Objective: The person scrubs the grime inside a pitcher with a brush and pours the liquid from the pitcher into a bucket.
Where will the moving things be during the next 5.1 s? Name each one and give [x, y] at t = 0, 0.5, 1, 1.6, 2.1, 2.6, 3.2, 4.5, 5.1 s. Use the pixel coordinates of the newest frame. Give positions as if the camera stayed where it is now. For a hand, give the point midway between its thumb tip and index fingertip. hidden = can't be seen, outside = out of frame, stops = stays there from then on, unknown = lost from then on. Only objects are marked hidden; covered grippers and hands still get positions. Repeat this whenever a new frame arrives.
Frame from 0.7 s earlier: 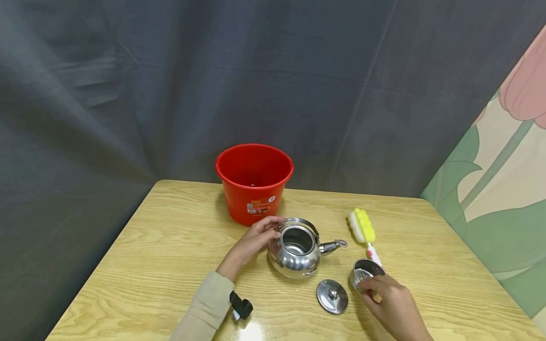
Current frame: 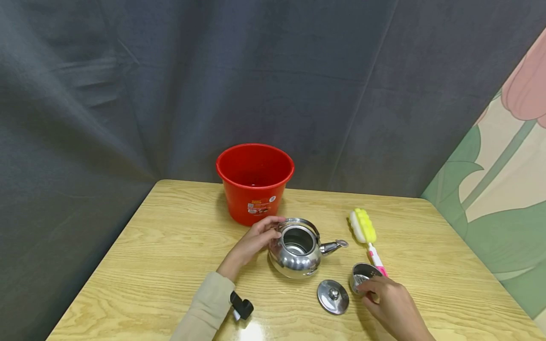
yellow sponge brush with pink handle: [375, 259] [375, 259] [375, 259] [375, 259] [375, 259] [375, 259] [375, 259] [380, 257] [386, 249]
right hand: [367, 294] [365, 297] [364, 298] [364, 285] [390, 269] [406, 281] [400, 293] [403, 288] [412, 271]

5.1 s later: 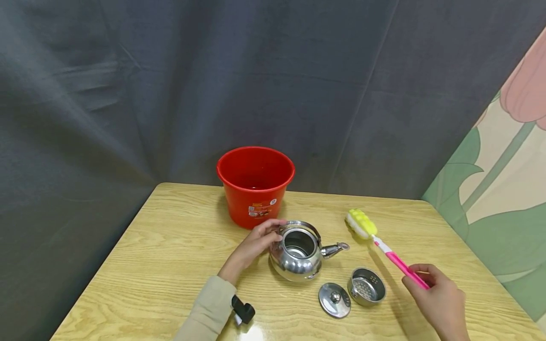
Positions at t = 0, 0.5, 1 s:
right hand: [414, 273] [416, 260] [411, 254]

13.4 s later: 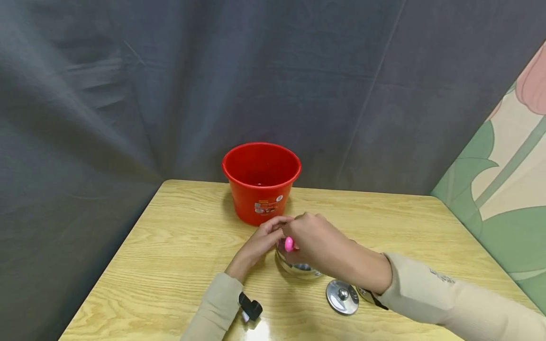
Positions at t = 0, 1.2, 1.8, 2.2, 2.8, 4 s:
yellow sponge brush with pink handle: [291, 244] [330, 245] [335, 243] [339, 241] [339, 239] [341, 231]
right hand: [297, 249] [341, 249] [353, 245] [357, 243] [357, 237] [363, 223]

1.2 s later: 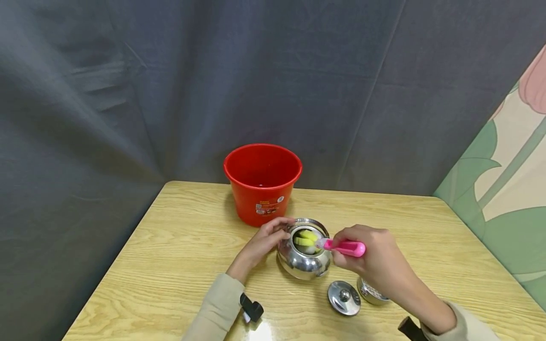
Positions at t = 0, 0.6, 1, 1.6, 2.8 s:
yellow sponge brush with pink handle: [330, 245] [336, 243] [340, 241] [339, 239] [342, 231]
right hand: [342, 250] [353, 246] [358, 244] [358, 238] [364, 223]

